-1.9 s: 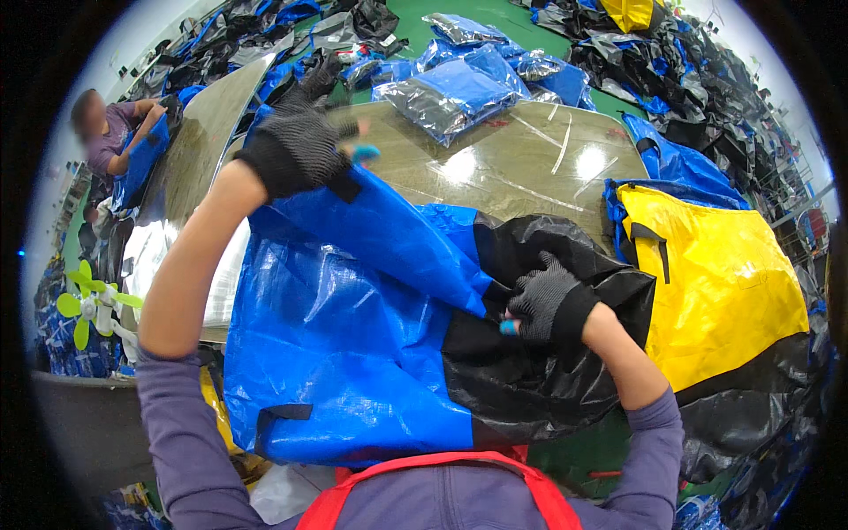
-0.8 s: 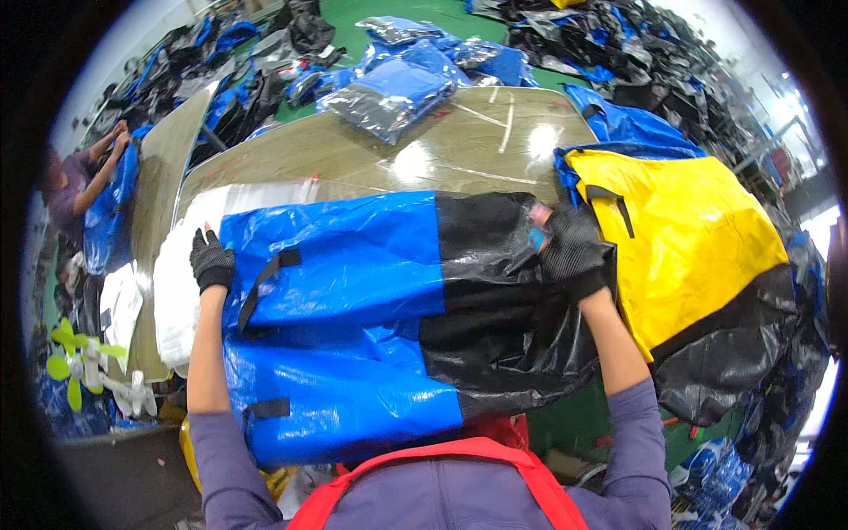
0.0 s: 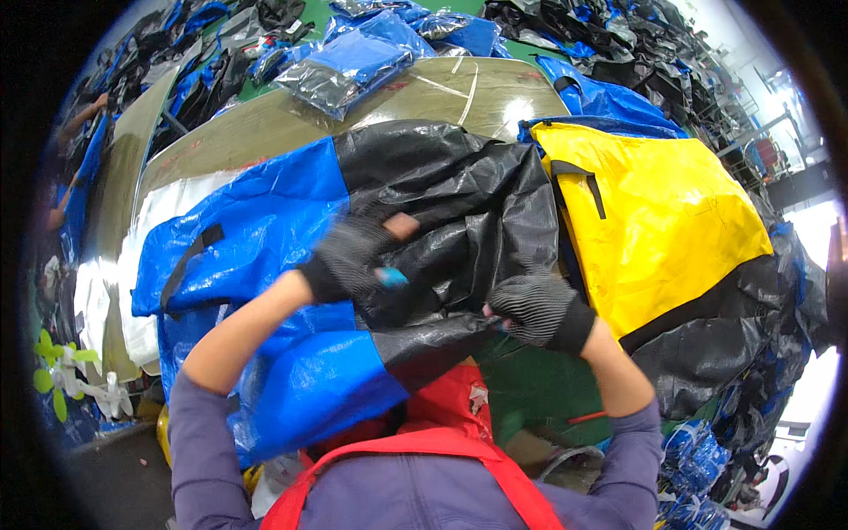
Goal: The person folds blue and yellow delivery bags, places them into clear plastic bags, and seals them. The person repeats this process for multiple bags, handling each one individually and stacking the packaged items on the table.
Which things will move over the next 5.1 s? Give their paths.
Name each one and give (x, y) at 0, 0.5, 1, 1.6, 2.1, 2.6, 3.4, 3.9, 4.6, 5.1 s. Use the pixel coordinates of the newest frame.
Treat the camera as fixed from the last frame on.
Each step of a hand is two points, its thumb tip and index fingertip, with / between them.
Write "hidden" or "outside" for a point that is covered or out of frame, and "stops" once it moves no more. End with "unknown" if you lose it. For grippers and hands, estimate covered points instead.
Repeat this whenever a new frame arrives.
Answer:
blue and black delivery bag: (358, 285) (323, 274) (317, 269) (344, 259) (346, 270) (370, 282) (341, 279) (363, 277) (367, 262) (283, 290)
left hand: (393, 263)/(398, 218) (184, 394)/(184, 364) (180, 371)/(182, 356) (267, 317)/(255, 280) (387, 231)/(403, 183) (332, 313)/(347, 274) (192, 324)/(166, 307) (375, 295)/(375, 240) (439, 280)/(427, 218) (401, 357)/(412, 324)
right hand: (498, 317)/(491, 293) (465, 248)/(466, 229) (469, 246)/(475, 230) (467, 248)/(481, 211) (452, 327)/(444, 311) (429, 211)/(447, 193) (432, 201)/(463, 182) (441, 210)/(439, 185) (526, 258)/(545, 235) (334, 305)/(329, 246)

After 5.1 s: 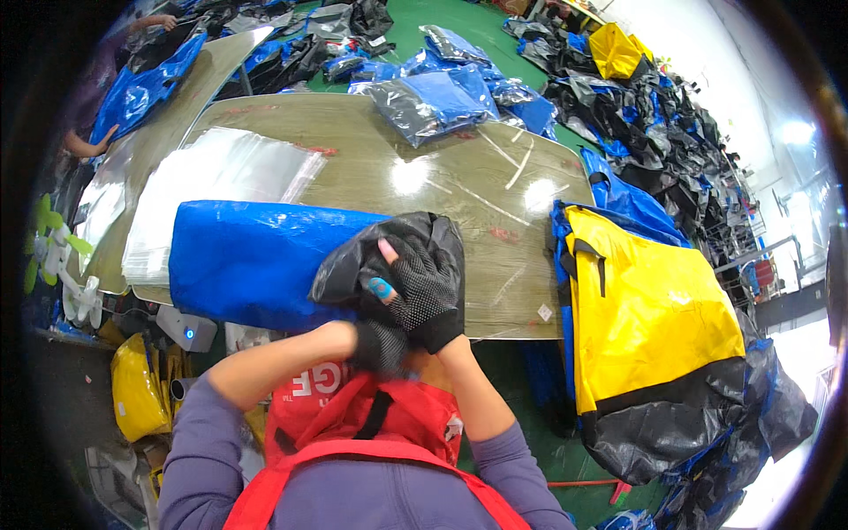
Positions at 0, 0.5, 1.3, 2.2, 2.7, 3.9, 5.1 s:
blue and black delivery bag: (325, 269) (317, 275) (357, 257) (344, 269) (368, 263) (383, 261) (367, 300)
left hand: (410, 364)/(425, 340) (261, 260)/(241, 223) (326, 205)/(322, 177) (171, 238)/(160, 217) (161, 272)/(161, 259) (213, 187)/(221, 180) (214, 233)/(218, 221)
right hand: (368, 298)/(384, 246) (313, 271)/(336, 228) (315, 324)/(309, 297) (377, 284)/(375, 257) (529, 255)/(565, 207) (471, 220)/(482, 195) (519, 217)/(524, 201)

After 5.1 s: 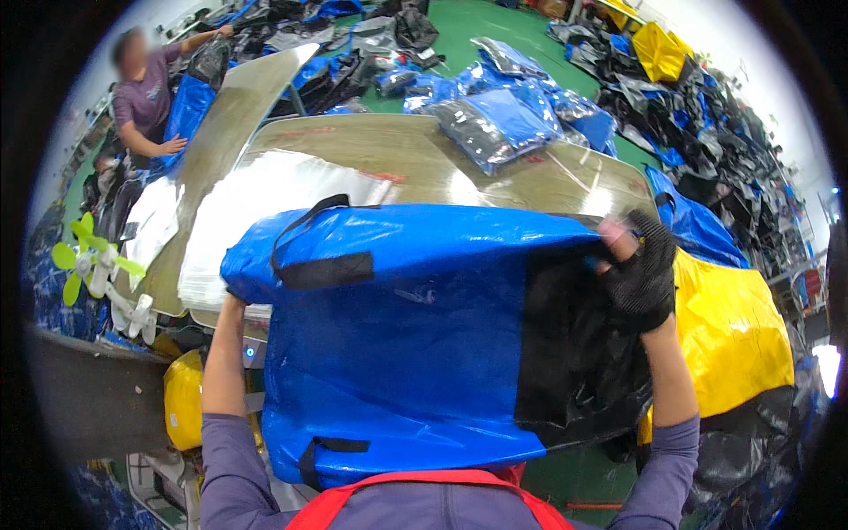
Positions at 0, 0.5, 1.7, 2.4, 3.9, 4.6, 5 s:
blue and black delivery bag: (444, 338) (450, 292) (458, 326) (447, 302) (430, 308) (421, 313) (445, 296)
left hand: (277, 260)/(280, 246) (293, 201)/(280, 187) (347, 275)/(349, 236) (356, 322)/(379, 312) (252, 366)/(242, 342) (227, 366)/(218, 338) (261, 275)/(230, 253)
right hand: (600, 258)/(605, 241) (575, 195)/(584, 161) (564, 306)/(568, 271) (541, 289)/(547, 282) (564, 307)/(572, 302) (565, 306)/(574, 300) (562, 299)/(569, 297)

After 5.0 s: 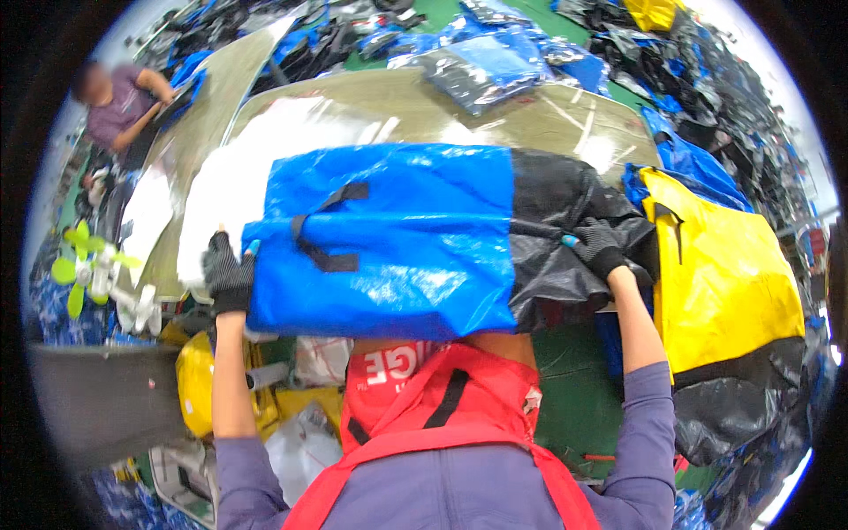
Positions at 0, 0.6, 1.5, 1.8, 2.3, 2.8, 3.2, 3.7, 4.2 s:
blue and black delivery bag: (444, 238) (476, 235) (475, 258) (460, 260) (449, 257) (465, 257) (476, 258) (431, 252) (399, 272)
left hand: (256, 240)/(223, 224) (461, 266)/(479, 226) (465, 290)/(487, 269) (269, 280)/(277, 277) (264, 261)/(248, 253) (434, 232)/(424, 194) (519, 276)/(524, 224) (542, 321)/(557, 276) (446, 279)/(455, 245)
right hand: (565, 238)/(573, 236) (581, 247)/(587, 221) (531, 215)/(543, 213) (538, 211)/(551, 213) (547, 213)/(559, 217) (527, 217)/(543, 227) (604, 253)/(613, 233) (516, 268)/(545, 215) (455, 244)/(476, 216)

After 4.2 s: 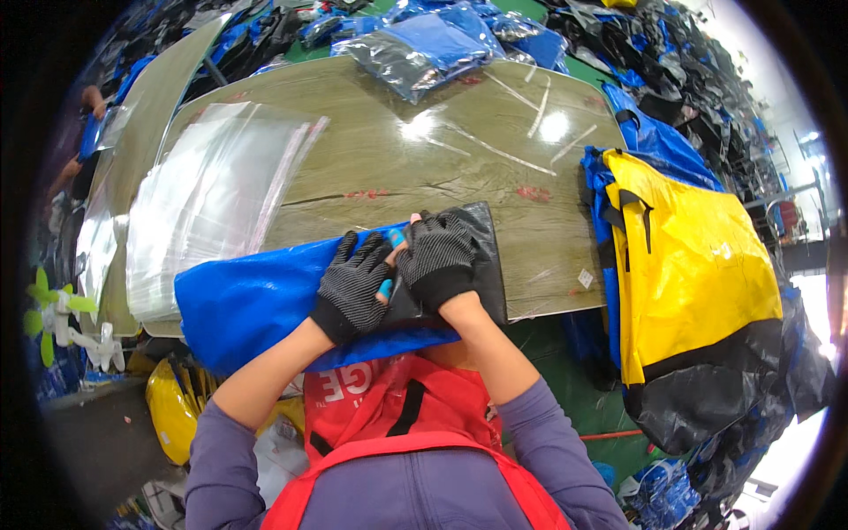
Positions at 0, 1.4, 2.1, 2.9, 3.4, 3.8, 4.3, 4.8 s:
blue and black delivery bag: (338, 288) (415, 253) (420, 280) (494, 300) (492, 296) (510, 312) (500, 327) (377, 388)
clear plastic bag: hidden (363, 334) (363, 334) (363, 334) (349, 304) (349, 280) stops
left hand: (389, 290)/(396, 251) (497, 236)/(472, 202) (459, 217)/(468, 191) (496, 329)/(487, 265) (408, 242)/(388, 203) (396, 271)/(394, 234) (392, 279)/(388, 253) (362, 315)/(368, 294)
right hand: (395, 252)/(417, 218) (344, 306)/(333, 279) (434, 339)/(465, 267) (518, 328)/(511, 306) (529, 324)/(524, 305) (551, 333)/(547, 310) (545, 330)/(540, 304) (443, 328)/(449, 306)

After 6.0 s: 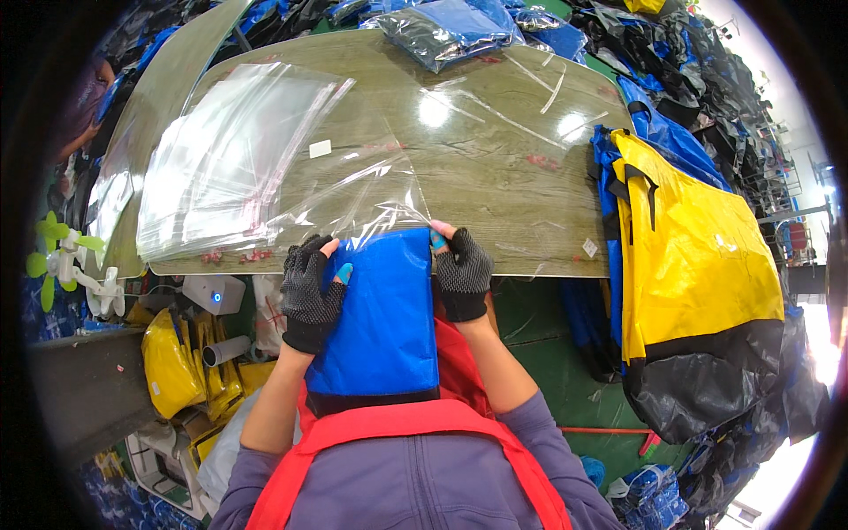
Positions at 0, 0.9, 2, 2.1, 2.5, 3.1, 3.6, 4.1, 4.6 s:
blue and black delivery bag: (378, 318) (377, 320) (394, 325) (394, 326) (402, 331) (396, 321) (407, 336) (386, 338) (392, 333)
clear plastic bag: (360, 192) (374, 194) (430, 203) (429, 205) (402, 232) (402, 262) (415, 277) (399, 274) (397, 294)
left hand: (344, 268)/(338, 244) (315, 264)/(290, 238) (324, 293)/(334, 284) (324, 278)/(325, 265) (334, 316)/(336, 309) (353, 372)/(351, 342) (360, 374)/(358, 329) (354, 356)/(349, 313) (337, 339)/(331, 330)
right hand: (438, 240)/(437, 226) (458, 275)/(474, 264) (459, 304)/(453, 301) (457, 294)/(445, 288) (446, 318)/(438, 299) (442, 365)/(438, 352) (442, 352)/(432, 320) (425, 378)/(424, 331) (434, 351)/(433, 312)

